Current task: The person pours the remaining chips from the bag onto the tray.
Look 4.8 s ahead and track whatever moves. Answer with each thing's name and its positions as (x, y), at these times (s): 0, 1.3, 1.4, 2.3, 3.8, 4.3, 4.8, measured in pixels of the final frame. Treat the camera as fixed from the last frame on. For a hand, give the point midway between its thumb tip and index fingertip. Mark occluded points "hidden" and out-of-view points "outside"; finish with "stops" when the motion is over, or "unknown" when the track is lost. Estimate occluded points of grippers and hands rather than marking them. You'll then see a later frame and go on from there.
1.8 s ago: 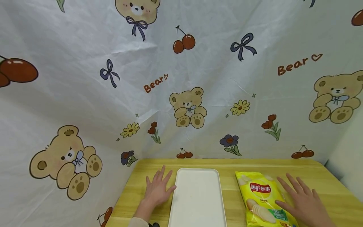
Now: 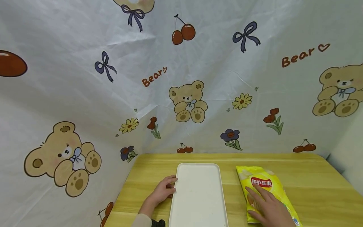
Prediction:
yellow Lay's chip bag: (266, 195) (266, 197) (266, 197) (269, 194) (253, 192) (245, 191) (236, 192)
right hand: (248, 201) (248, 215) (248, 216) (253, 217) (242, 219) (234, 219) (226, 222)

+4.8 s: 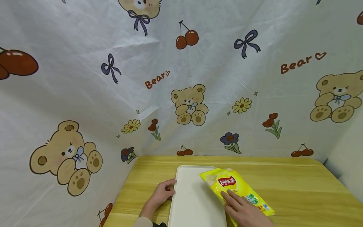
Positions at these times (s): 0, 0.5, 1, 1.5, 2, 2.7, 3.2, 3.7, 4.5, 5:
yellow Lay's chip bag: (237, 194) (227, 195) (217, 196) (212, 195) (201, 196) (194, 195) (199, 190) (203, 189) (208, 189) (211, 192)
right hand: (226, 223) (218, 225) (210, 226) (207, 225) (203, 223) (208, 213) (211, 205) (212, 198) (213, 184) (213, 182)

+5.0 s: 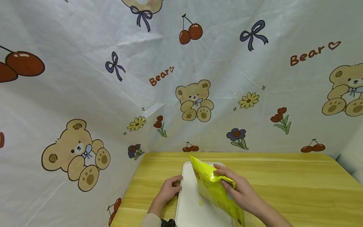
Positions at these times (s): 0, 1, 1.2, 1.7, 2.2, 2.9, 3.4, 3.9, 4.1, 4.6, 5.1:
yellow Lay's chip bag: (217, 189) (220, 184) (219, 181) (219, 181) (220, 178) (221, 183) (222, 184) (227, 182) (229, 182) (236, 180) (243, 180)
right hand: (219, 179) (222, 170) (222, 168) (221, 168) (223, 163) (222, 167) (224, 169) (230, 168) (232, 167) (242, 165) (249, 166)

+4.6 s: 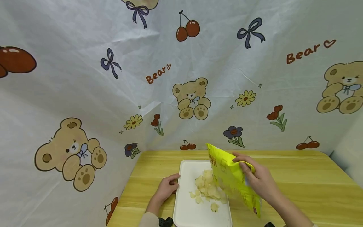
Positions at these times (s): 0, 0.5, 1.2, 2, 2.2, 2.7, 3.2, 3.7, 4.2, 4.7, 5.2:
yellow Lay's chip bag: (234, 178) (240, 177) (253, 179) (263, 180) (267, 180) (271, 180) (265, 176) (265, 187) (266, 193) stops
right hand: (239, 163) (246, 163) (260, 164) (270, 167) (271, 168) (272, 173) (266, 182) (253, 194) (248, 199) (245, 202) (243, 204)

